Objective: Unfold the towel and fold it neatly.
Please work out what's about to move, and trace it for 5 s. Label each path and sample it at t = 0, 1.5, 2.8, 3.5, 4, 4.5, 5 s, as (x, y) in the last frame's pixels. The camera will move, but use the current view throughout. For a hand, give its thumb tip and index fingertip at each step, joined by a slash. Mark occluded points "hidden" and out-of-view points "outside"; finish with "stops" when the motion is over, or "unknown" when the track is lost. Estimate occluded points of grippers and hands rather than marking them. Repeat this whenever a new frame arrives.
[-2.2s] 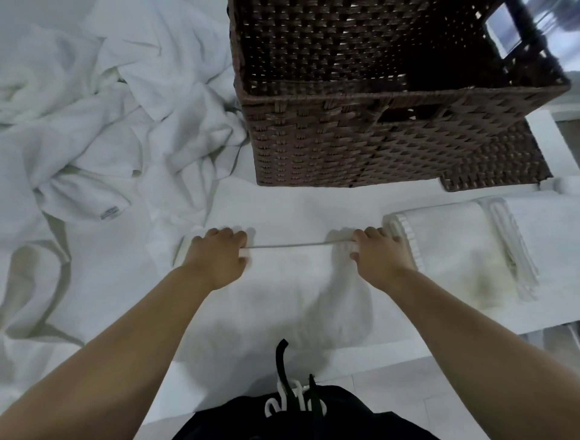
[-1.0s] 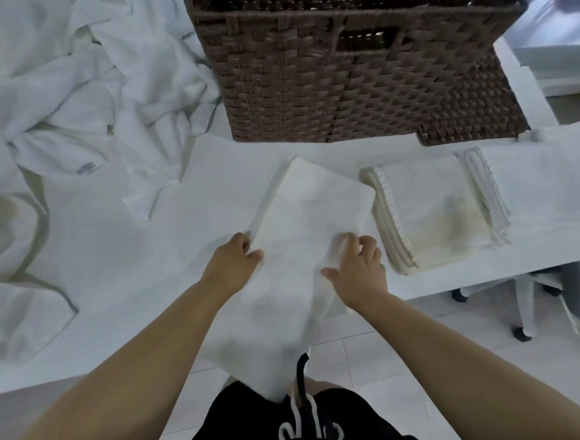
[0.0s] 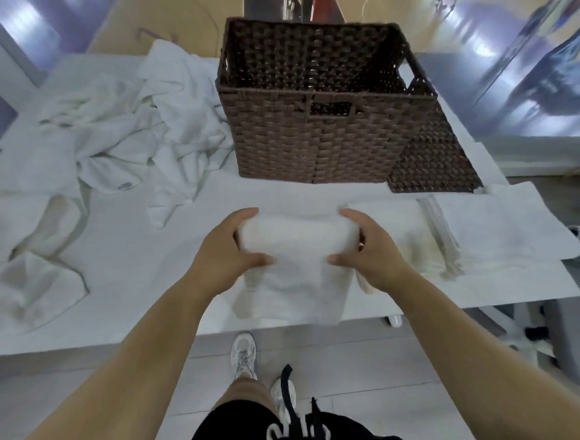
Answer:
off-white towel: (297, 259) (379, 248) (389, 240) stops
yellow-stained cream towel: (36, 259) (36, 259) (36, 259) (36, 259) (16, 266) (135, 271) (135, 284)
left hand: (274, 258)/(260, 210) (367, 197)/(347, 208) (335, 207)/(324, 208) (135, 255)/(130, 259) (40, 266)/(12, 247) (123, 252)/(134, 249) (82, 246)/(86, 259)
right hand: (326, 260)/(337, 215) (409, 204)/(428, 205) (398, 191)/(399, 174) (215, 229)/(221, 213) (162, 238)/(170, 225) (177, 244)/(187, 233) (115, 222)/(121, 195)

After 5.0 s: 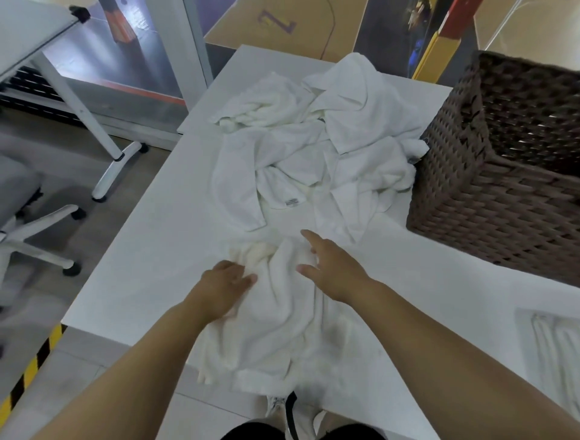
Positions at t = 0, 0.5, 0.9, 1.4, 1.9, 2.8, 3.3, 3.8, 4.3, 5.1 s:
yellow-stained cream towel: (272, 313) (307, 343) (335, 327) (369, 337) (442, 312) (497, 403) outside (359, 394) (328, 296) (322, 280)
left hand: (253, 273)/(247, 281) (266, 293)/(256, 296) (276, 279)/(266, 265) (282, 250)/(278, 251) (257, 197)/(239, 181) (289, 363)/(277, 303) (247, 330)/(245, 339) (235, 308)/(230, 306) (245, 214)/(240, 188) (274, 385)/(285, 339)
right hand: (296, 262)/(301, 229) (333, 300)/(338, 277) (435, 291)/(446, 263) (529, 330)/(537, 334) outside outside outside (526, 345)/(528, 344) (439, 239)/(449, 217) (374, 344)/(370, 319)

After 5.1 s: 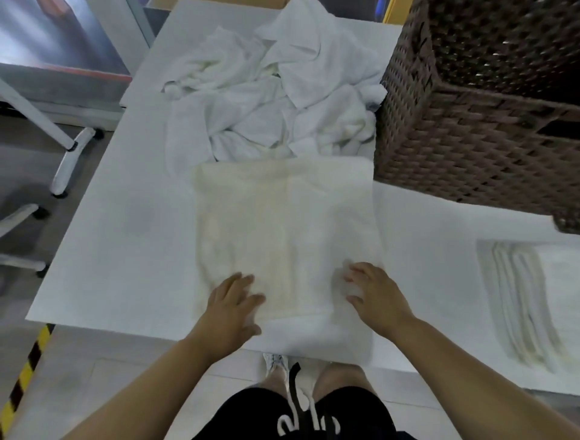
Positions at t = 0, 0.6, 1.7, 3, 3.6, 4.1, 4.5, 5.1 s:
yellow-stained cream towel: (288, 238) (286, 258) (284, 248) (285, 257) (359, 341) (416, 357) (476, 278) (369, 374)
left hand: (255, 344)/(261, 300) (239, 348)/(251, 325) (229, 323)/(238, 323) (226, 313)/(227, 307) (201, 234)/(197, 247) (238, 200)/(257, 202) (269, 211)/(278, 182) (266, 343)/(270, 341)
right hand: (347, 292)/(341, 269) (340, 302)/(343, 290) (362, 331)/(348, 322) (372, 291)/(375, 287) (522, 243)/(549, 245) outside outside (471, 386)/(479, 390)

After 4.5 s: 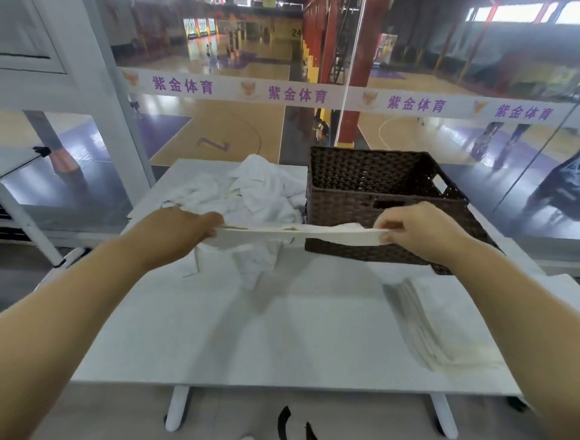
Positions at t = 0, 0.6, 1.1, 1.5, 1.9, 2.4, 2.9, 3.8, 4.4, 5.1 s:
yellow-stained cream towel: (295, 236) (294, 358) (299, 345) (295, 349) (311, 327) (312, 326) (332, 304) (375, 311) stops
left hand: (217, 223)/(223, 217) (222, 349)/(226, 353) (250, 301)/(254, 295) (276, 315)/(284, 312) (298, 303)/(289, 301) (299, 300)/(288, 301) (317, 288)/(317, 262) (333, 309)/(324, 305) (336, 311)/(326, 311) (223, 287)/(218, 287)
right hand: (380, 238)/(373, 232) (371, 364)/(372, 362) (353, 304)/(352, 302) (333, 340)/(341, 318) (344, 315)/(359, 297) (334, 334)/(346, 339) (354, 298)/(362, 275) (380, 319)/(381, 308) (377, 316)/(385, 315) (274, 271)/(278, 265)

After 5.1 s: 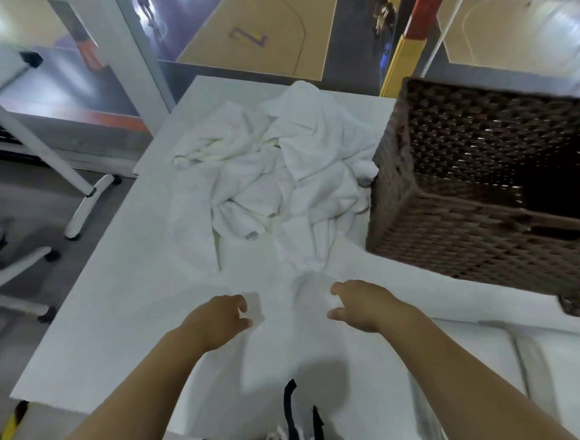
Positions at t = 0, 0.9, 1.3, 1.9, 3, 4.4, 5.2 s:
white towel with gray label: (227, 200) (205, 237) (201, 261) (200, 206) (202, 228) (206, 278) (213, 299)
left hand: (252, 317)/(246, 310) (200, 235)/(187, 251) (185, 257)/(175, 244) (132, 206)/(138, 212) (138, 229)/(137, 227) (142, 299)/(140, 298) (124, 304)/(133, 299)
right hand: (326, 310)/(331, 288) (248, 228)/(261, 220) (246, 258)/(247, 247) (283, 130)/(267, 123) (288, 256)/(292, 260) (246, 286)/(254, 288) (273, 303)/(295, 290)

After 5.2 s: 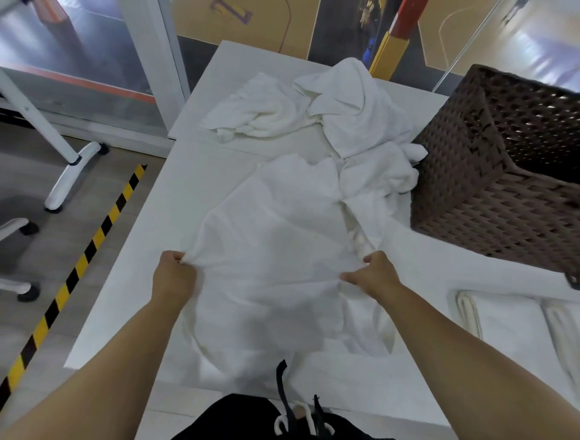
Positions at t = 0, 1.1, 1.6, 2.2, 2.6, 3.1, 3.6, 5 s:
white towel with gray label: (276, 268) (317, 430) outside outside (242, 376) (237, 290) (245, 281) (243, 252)
left hand: (184, 270)/(191, 266) outside outside outside (96, 269)/(103, 277) (153, 190)/(146, 165) (197, 299)/(202, 289) (170, 319)/(196, 307)
right hand: (339, 272)/(358, 260) outside outside outside (389, 305)/(407, 309) (347, 220)/(364, 204) (302, 307)/(308, 290) (280, 337)/(267, 323)

